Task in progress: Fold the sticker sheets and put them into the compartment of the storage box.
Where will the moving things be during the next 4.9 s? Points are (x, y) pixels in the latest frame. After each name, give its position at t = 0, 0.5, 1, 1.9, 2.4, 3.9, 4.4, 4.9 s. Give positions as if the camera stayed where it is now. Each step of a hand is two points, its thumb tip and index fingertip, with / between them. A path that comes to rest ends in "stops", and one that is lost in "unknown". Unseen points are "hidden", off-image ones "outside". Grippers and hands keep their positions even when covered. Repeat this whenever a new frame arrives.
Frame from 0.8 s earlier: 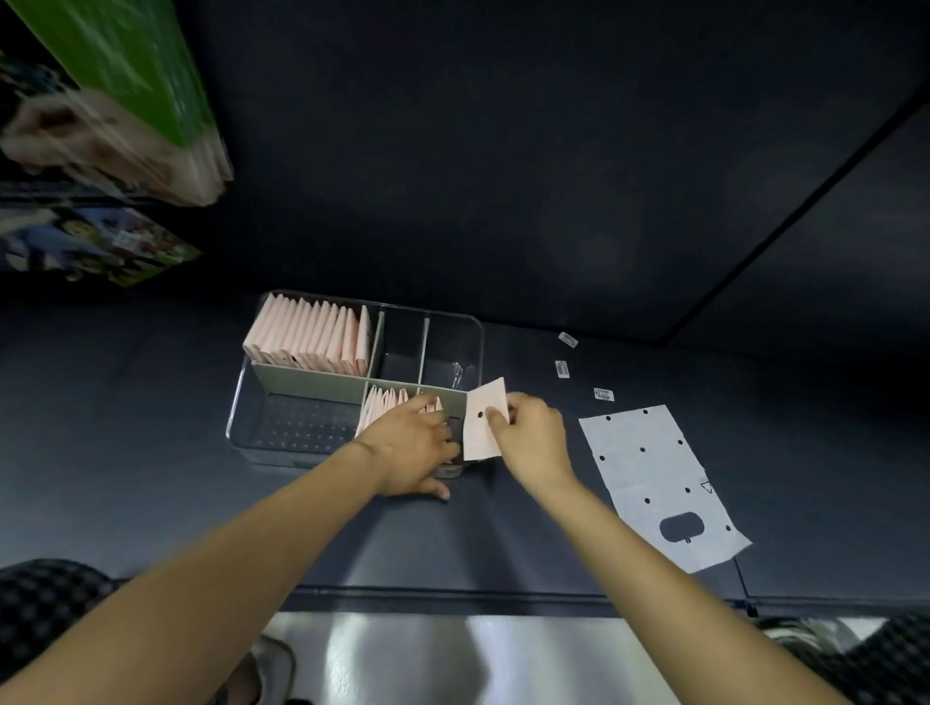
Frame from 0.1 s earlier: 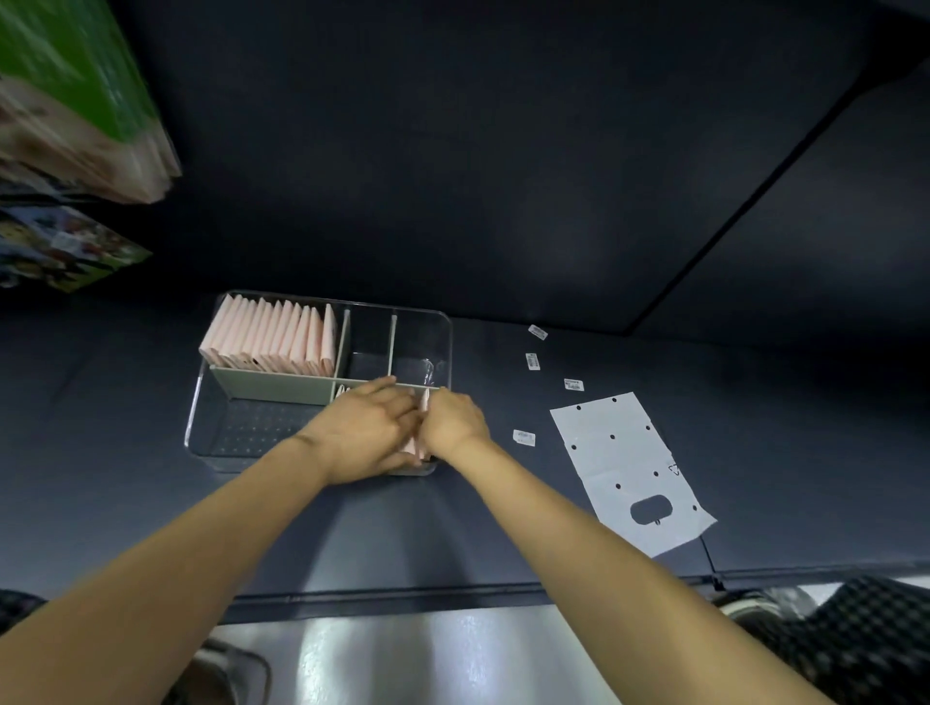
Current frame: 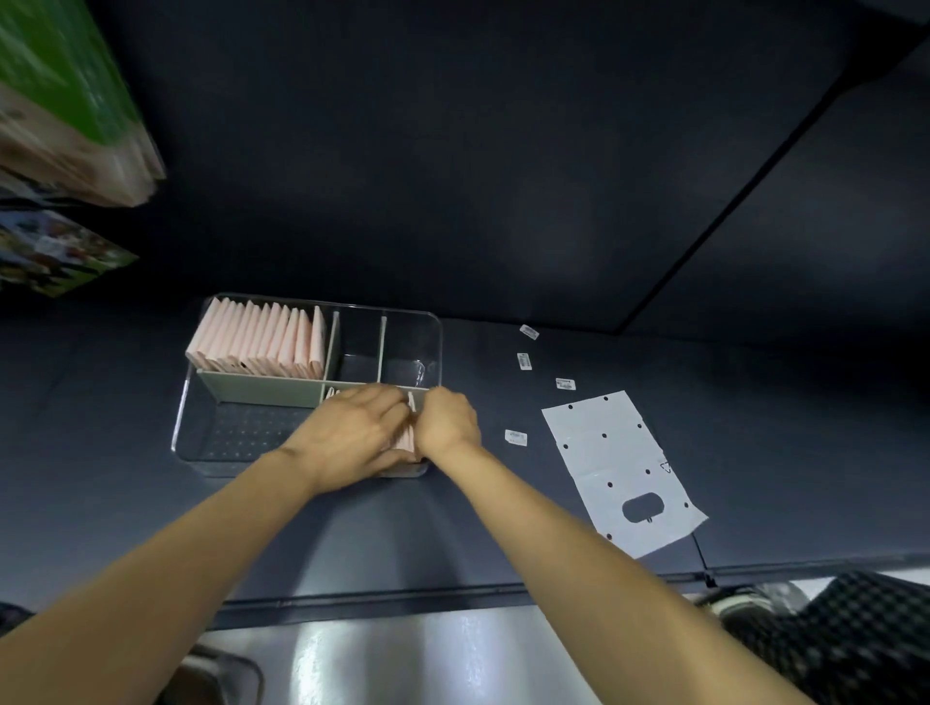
pale dotted sheet with oval cutout: (620, 470) (631, 470) (616, 496) (582, 492) (583, 484) (559, 526) (549, 499) (552, 492)
left hand: (423, 454)/(404, 412) (497, 484)/(481, 456) (553, 565)/(578, 508) (555, 559)/(555, 500) (531, 519)/(532, 492) (507, 554)/(532, 533) (511, 513)/(504, 522) (519, 550)/(527, 512)
right hand: (430, 412)/(429, 411) (604, 536)/(616, 486) (579, 535)/(579, 542) (603, 492)/(613, 504) (610, 514)/(601, 507) (561, 535)/(542, 526) (543, 510)/(554, 541) (542, 496)/(552, 524)

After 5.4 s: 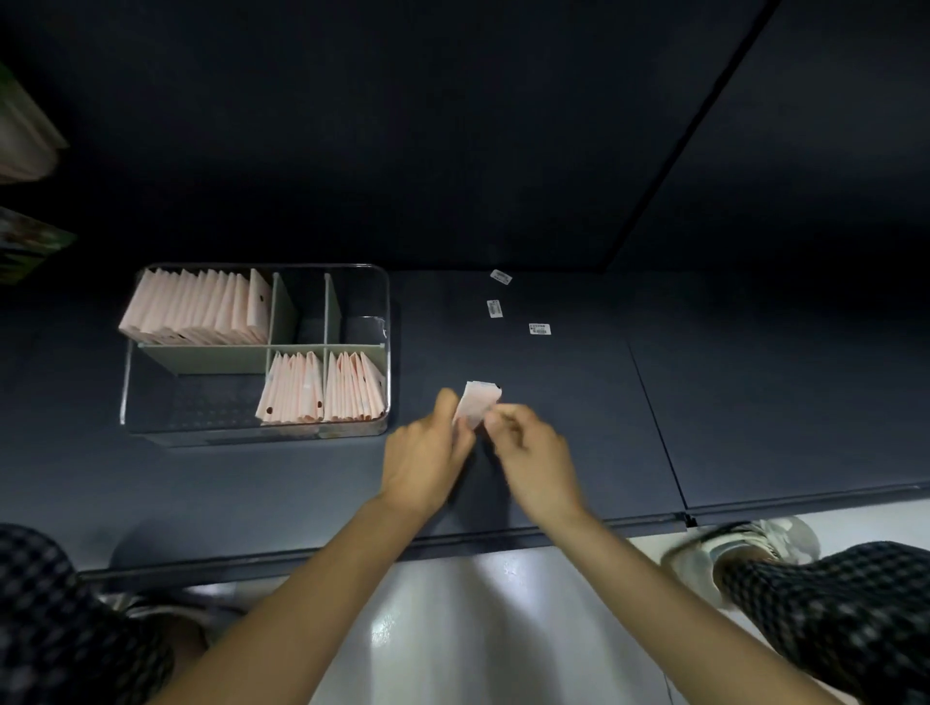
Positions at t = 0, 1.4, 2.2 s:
pale dotted sheet with oval cutout: (477, 403) (361, 370) (368, 366)
left hand: (468, 415)/(450, 413) (372, 420)/(361, 388) (371, 411)/(351, 381)
right hand: (488, 414)/(479, 415) (355, 345)/(380, 340) (380, 371)/(393, 388)

